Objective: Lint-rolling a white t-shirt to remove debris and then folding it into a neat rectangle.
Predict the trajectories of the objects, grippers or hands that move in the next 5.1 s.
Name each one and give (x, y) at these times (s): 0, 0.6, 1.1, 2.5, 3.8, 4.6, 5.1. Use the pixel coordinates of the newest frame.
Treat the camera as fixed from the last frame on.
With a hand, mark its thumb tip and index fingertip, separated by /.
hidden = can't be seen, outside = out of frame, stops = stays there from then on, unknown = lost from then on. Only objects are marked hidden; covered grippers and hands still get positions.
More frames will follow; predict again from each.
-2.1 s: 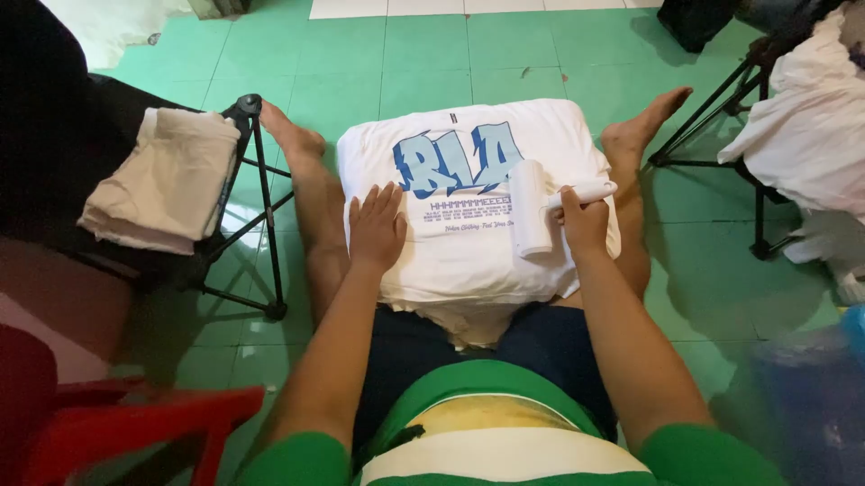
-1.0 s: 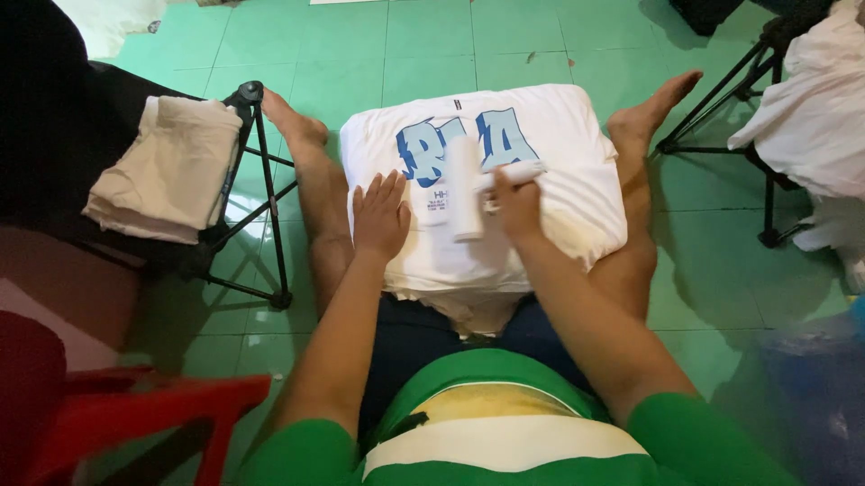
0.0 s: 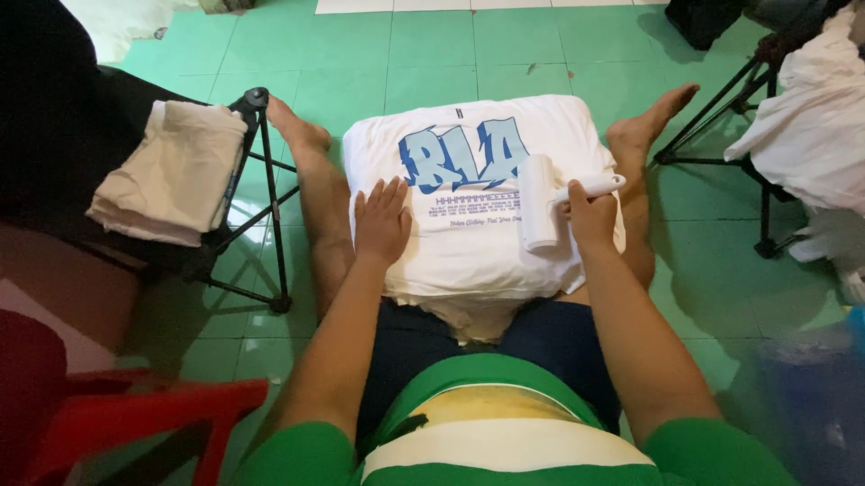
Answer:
white lint roller: (551, 201) (551, 201) (456, 198) (545, 197) (455, 214) (545, 202) (545, 201)
right hand: (575, 185)/(579, 193) (577, 186)/(580, 193) (472, 182)/(472, 192) (569, 185)/(564, 199) (470, 200)/(474, 208) (570, 189)/(565, 205) (570, 190)/(564, 202)

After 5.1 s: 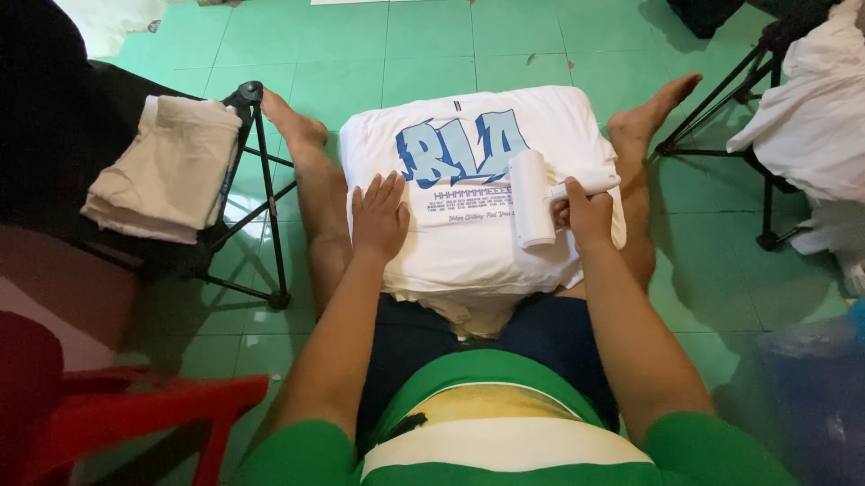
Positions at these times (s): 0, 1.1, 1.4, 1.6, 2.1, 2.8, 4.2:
white lint roller: (545, 196) (547, 195) (544, 197) (544, 197) (542, 195) (445, 210) (533, 196)
right hand: (570, 184)/(564, 197) (572, 180)/(567, 190) (565, 182)/(555, 187) (566, 182)/(557, 188) (564, 181)/(556, 189) (461, 194)/(461, 208) (555, 182)/(547, 186)

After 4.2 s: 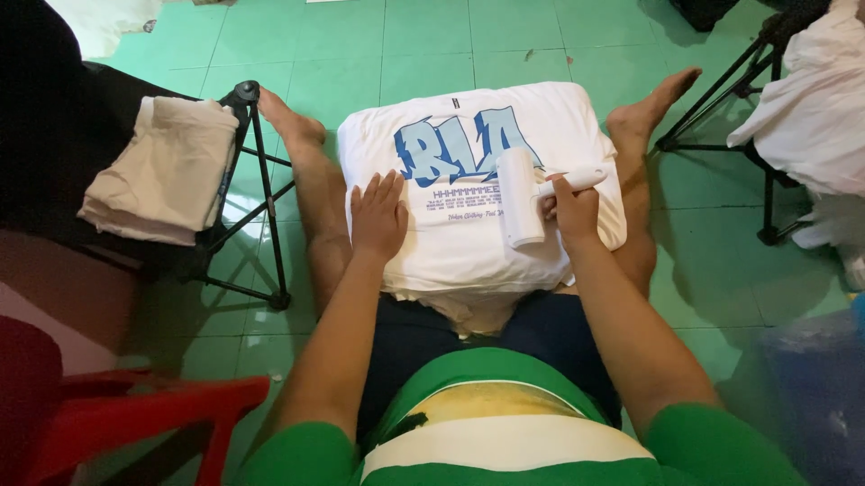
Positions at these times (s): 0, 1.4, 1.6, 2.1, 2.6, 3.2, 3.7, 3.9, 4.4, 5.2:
white lint roller: (532, 193) (540, 195) (540, 195) (539, 196) (439, 207) (539, 192) (540, 195) (539, 194) (497, 189) (542, 200)
right hand: (555, 179)/(547, 183) (562, 182)/(554, 183) (562, 182)/(555, 183) (562, 183)/(554, 183) (448, 199)/(447, 191) (565, 183)/(557, 181) (561, 186)/(553, 183) (561, 185)/(554, 183) (525, 176)/(517, 174) (566, 189)/(559, 187)

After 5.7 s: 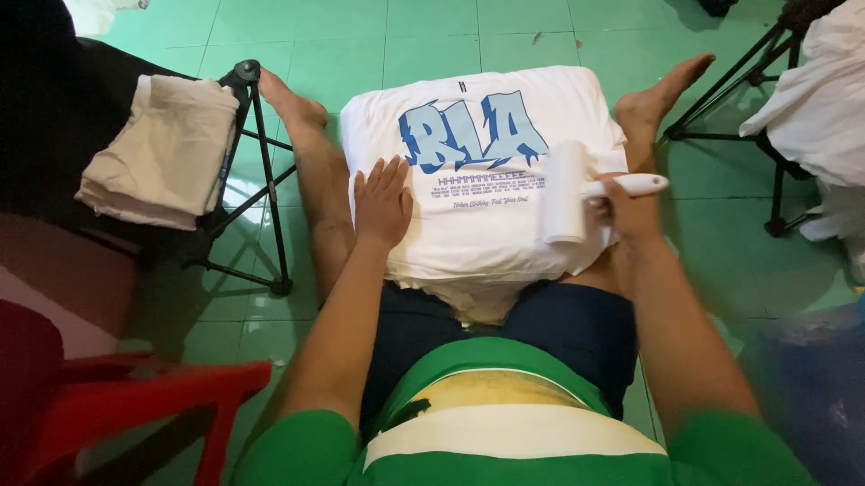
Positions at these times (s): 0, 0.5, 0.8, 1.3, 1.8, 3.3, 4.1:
white lint roller: (580, 190) (734, 273) (717, 305) stops
white t-shirt with small blue chest logo: (476, 231) (476, 231) (476, 231) (476, 231) (480, 230) (449, 253) (426, 266)
left hand: (408, 188)/(407, 165) (407, 188)/(406, 162) (408, 188)/(406, 163) (406, 189)/(406, 169) (405, 190)/(404, 169) (479, 331)/(481, 322) (437, 240)/(436, 238)
right hand: (606, 177)/(600, 177) (727, 268)/(734, 281) (652, 297)/(673, 274) (619, 200)/(625, 191) (581, 197)/(580, 192) (496, 237)/(495, 228) (458, 297)/(429, 275)

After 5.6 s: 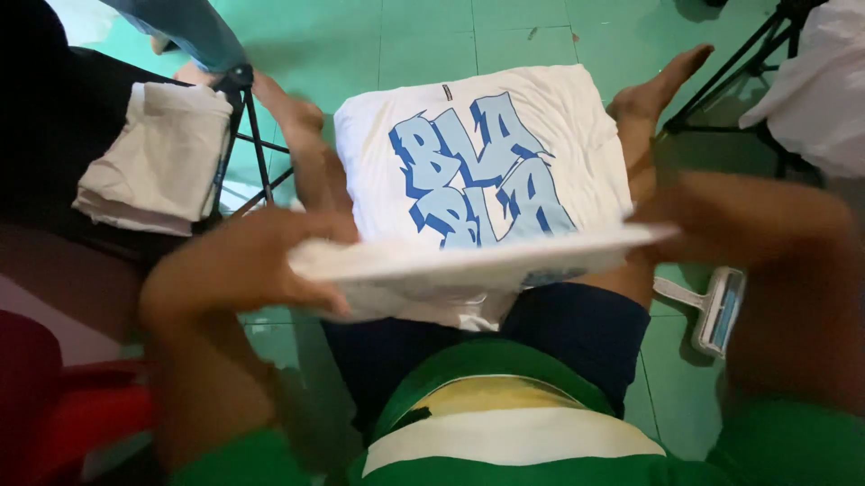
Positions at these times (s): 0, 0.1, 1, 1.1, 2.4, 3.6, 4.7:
white lint roller: (712, 309) (712, 309) (712, 309) (712, 309) (723, 286) (533, 166) (542, 167)
white t-shirt with small blue chest logo: (473, 267) (495, 297) (446, 216) (449, 217) (442, 214) stops
left hand: (342, 310)/(355, 245) (345, 352)/(357, 322) (323, 210)/(342, 120) (386, 161)/(391, 128) (522, 228)/(521, 189) (465, 208)/(457, 176) (465, 210)/(457, 179)
right hand: (653, 260)/(626, 237) (665, 282)/(631, 277) (541, 140)/(543, 111) (522, 152)/(524, 121) (698, 294)/(699, 301) (579, 139)/(576, 144) (566, 138)/(560, 143)

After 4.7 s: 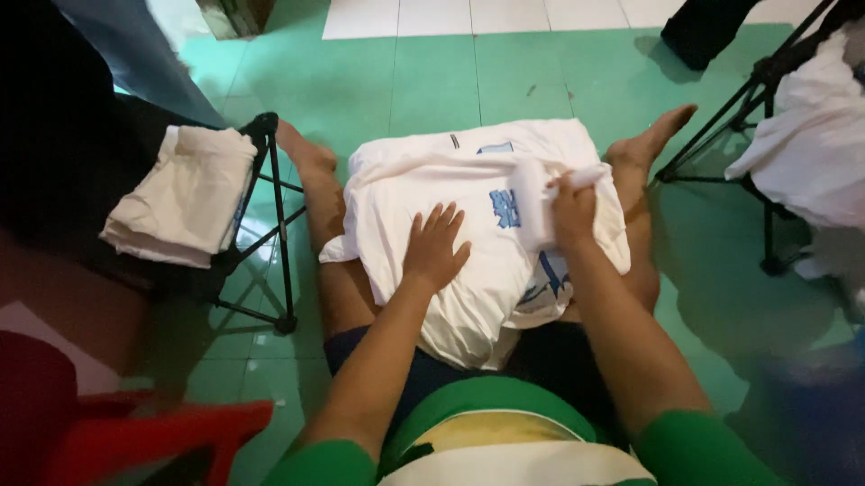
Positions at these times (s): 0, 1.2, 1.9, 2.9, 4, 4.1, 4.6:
white lint roller: (545, 201) (550, 203) (500, 203) (546, 201) stops
right hand: (563, 178)/(558, 183) (578, 174)/(570, 181) (523, 174)/(518, 179) (563, 173)/(557, 178) (572, 178)/(565, 184) stops

